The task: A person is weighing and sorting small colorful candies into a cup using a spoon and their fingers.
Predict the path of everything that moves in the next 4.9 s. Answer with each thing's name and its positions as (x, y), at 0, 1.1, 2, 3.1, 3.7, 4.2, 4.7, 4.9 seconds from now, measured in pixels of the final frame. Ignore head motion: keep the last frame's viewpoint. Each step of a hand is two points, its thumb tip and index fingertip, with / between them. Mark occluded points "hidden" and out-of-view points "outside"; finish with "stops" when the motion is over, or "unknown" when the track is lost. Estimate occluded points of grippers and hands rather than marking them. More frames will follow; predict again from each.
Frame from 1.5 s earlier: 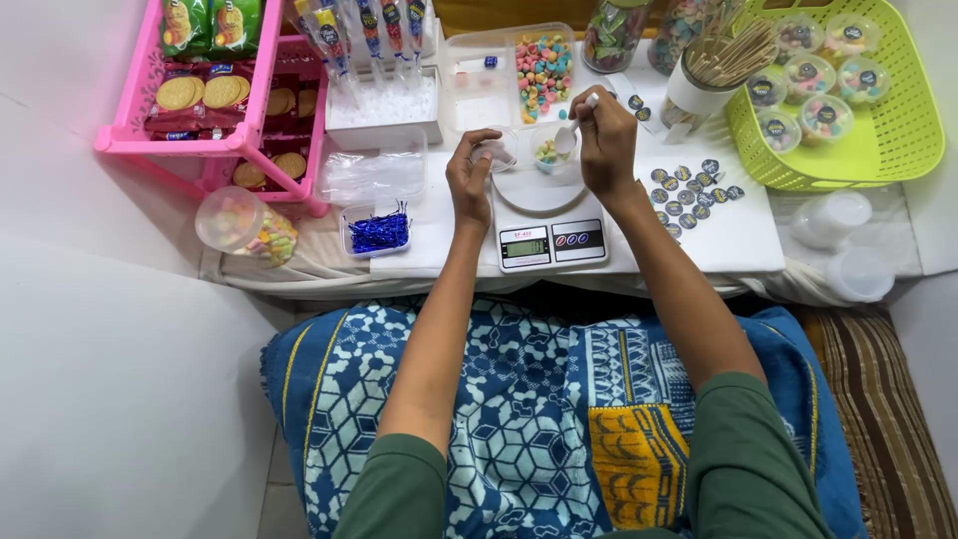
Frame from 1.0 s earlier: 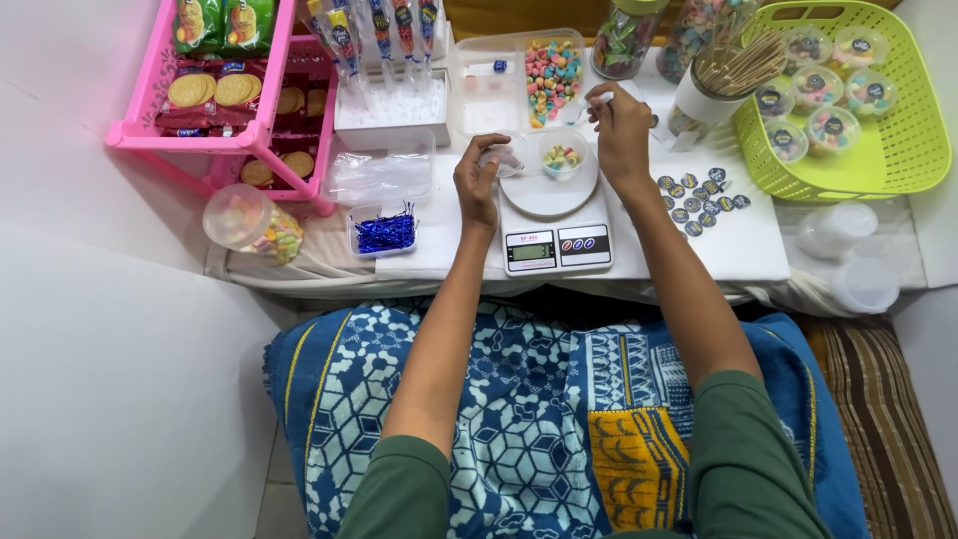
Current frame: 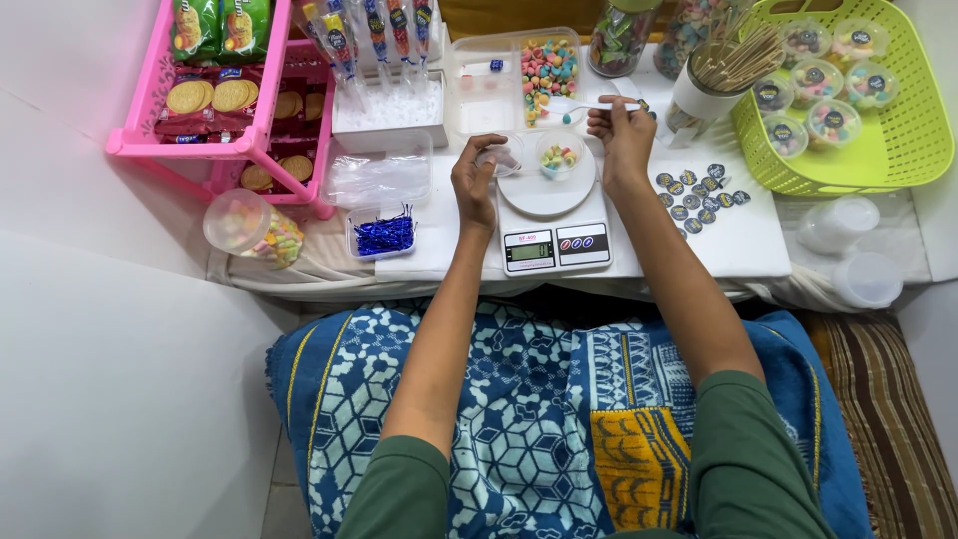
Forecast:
white plastic spoon: (590, 106) (580, 127) (575, 128) (603, 98) (582, 105) (574, 112) (575, 110) (583, 107)
right hand: (618, 96)/(602, 98) (583, 100)/(577, 121) (578, 100)/(572, 117) (616, 77)/(604, 87) (586, 100)/(584, 97) (577, 110)/(573, 101) (585, 108)/(576, 103) (599, 105)/(588, 101)

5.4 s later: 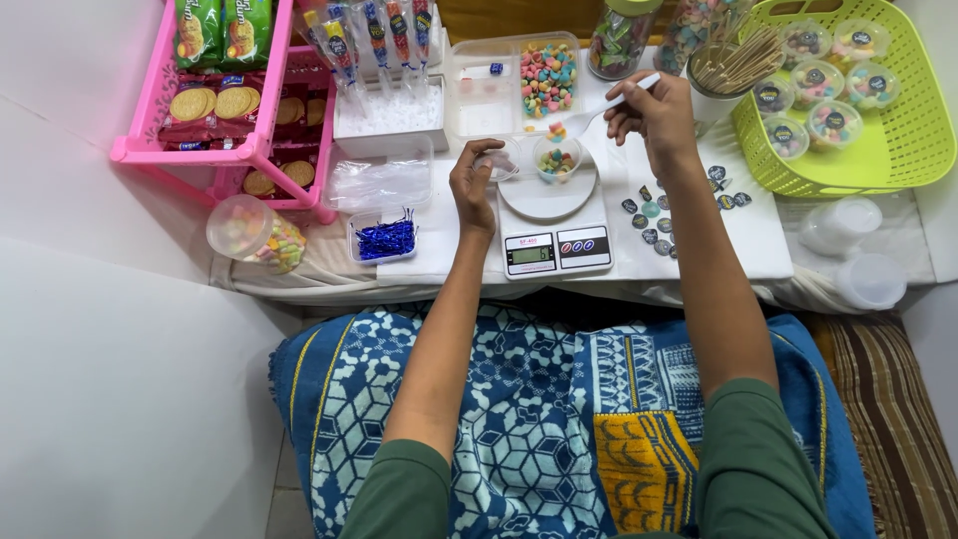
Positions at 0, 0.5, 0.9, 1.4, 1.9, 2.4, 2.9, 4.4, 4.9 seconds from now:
white plastic spoon: (611, 105) (581, 129) (591, 103) (570, 113) (567, 114) (602, 111) (598, 119) (570, 122) (573, 115)
right hand: (623, 84)/(613, 94) (584, 114)/(577, 121) (593, 84)/(589, 90) (574, 115)/(568, 106) (579, 113)/(571, 105) (624, 98)/(607, 101) (605, 104)/(597, 116) (571, 125)/(565, 110) (584, 114)/(577, 105)

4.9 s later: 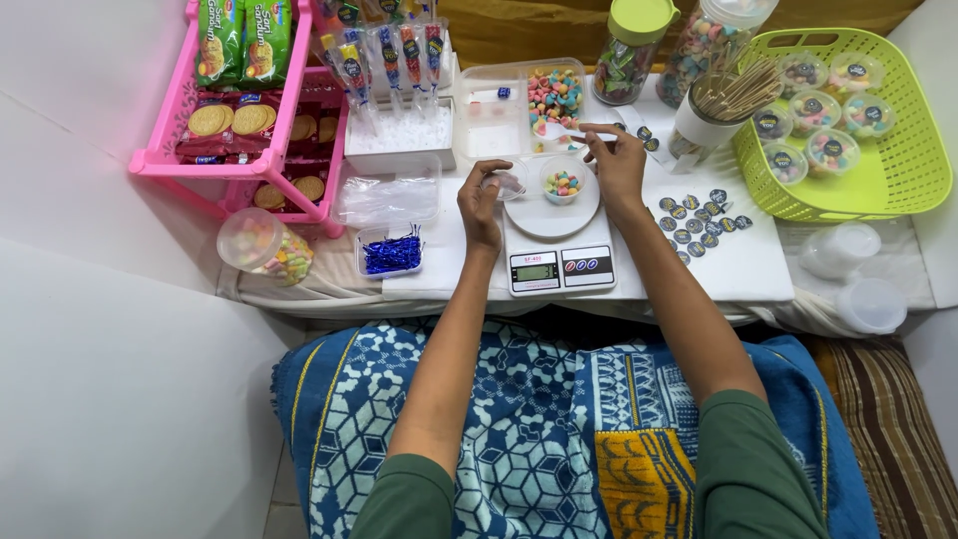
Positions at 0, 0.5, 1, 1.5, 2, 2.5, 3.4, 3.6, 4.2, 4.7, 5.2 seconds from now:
white plastic spoon: (576, 135) (612, 136) (624, 125) (576, 137) (587, 138) (570, 144) (563, 142) (567, 143) (604, 138) (603, 128) (571, 141)
right hand: (587, 134)/(580, 125) (633, 119)/(619, 125) (629, 110)/(619, 114) (573, 129)/(576, 131) (583, 120)/(582, 132) (569, 141)/(566, 136) (567, 149)/(567, 133) (575, 144)/(574, 130) (629, 119)/(610, 128) (613, 114)/(602, 129) (584, 132)/(575, 137)

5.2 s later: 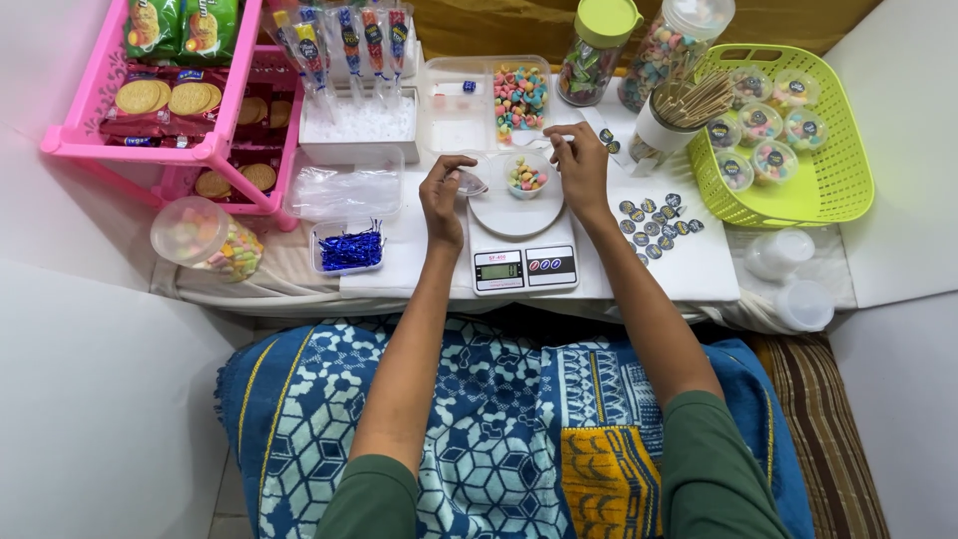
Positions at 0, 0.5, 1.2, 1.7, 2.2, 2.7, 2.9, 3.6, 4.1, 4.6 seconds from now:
white plastic spoon: (542, 139) (533, 141) (531, 141) (535, 145) (541, 128) (568, 136) (564, 152) (577, 105) (551, 127) (551, 132)
right hand: (555, 131)/(545, 136) (536, 146)/(533, 130) (537, 148)/(533, 133) (538, 145)/(531, 136) (569, 132)/(555, 125) (611, 114)/(590, 129) (585, 136)/(576, 149) (586, 106)/(580, 98) (545, 129)/(554, 122) (550, 125)/(556, 126)

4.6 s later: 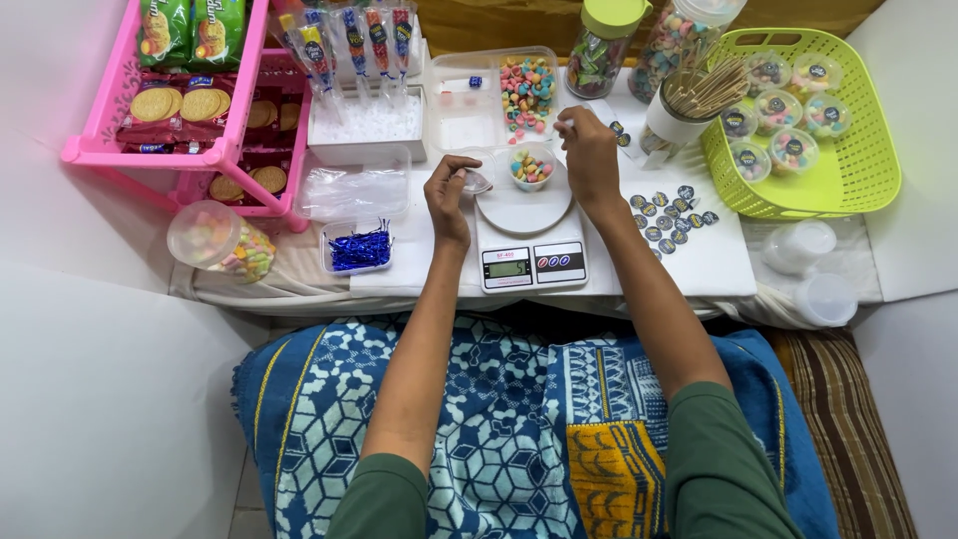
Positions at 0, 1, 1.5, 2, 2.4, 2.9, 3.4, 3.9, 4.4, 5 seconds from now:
white plastic spoon: (554, 126) (556, 124) (586, 106) (568, 119) (560, 112) (547, 129) (546, 129) (538, 129) (541, 123) (571, 109)
right hand: (552, 118)/(558, 120) (586, 116)/(570, 114) (629, 79)/(609, 92) (574, 102)/(575, 109) (571, 107)/(565, 103) (558, 125)/(555, 123) (564, 123)/(560, 122) (540, 134)/(541, 119) (555, 131)/(551, 114) (600, 111)/(586, 105)

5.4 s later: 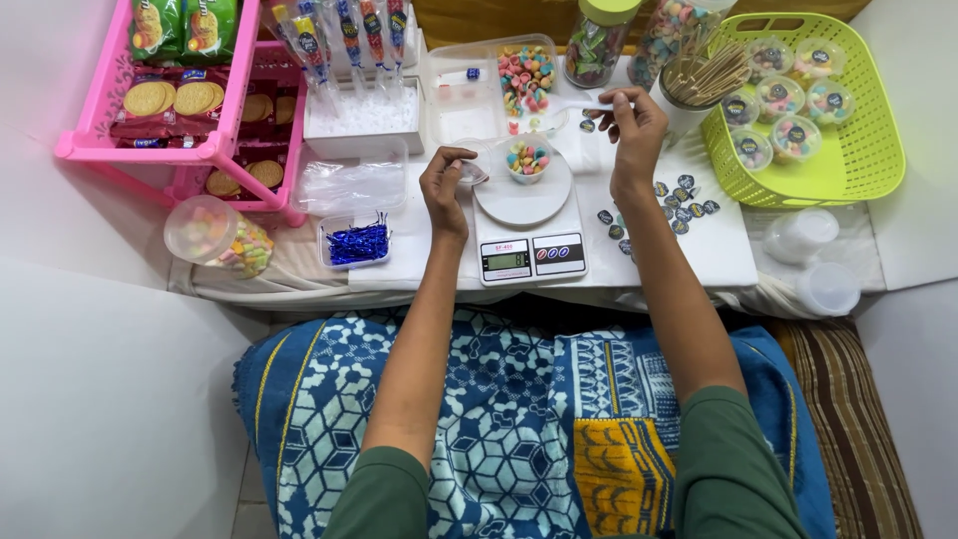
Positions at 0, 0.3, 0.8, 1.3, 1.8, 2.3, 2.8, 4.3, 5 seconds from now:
white plastic spoon: (584, 108) (576, 124) (559, 132) (559, 124) (558, 97) (548, 116) (547, 114) (571, 102) (559, 112)
right hand: (615, 97)/(602, 99) (610, 103)/(603, 107) (578, 121)/(569, 122) (583, 108)/(580, 113) (573, 112)/(568, 93) (567, 115)/(560, 110) (562, 118)/(558, 107) (597, 91)/(586, 86) (564, 115)/(563, 109)

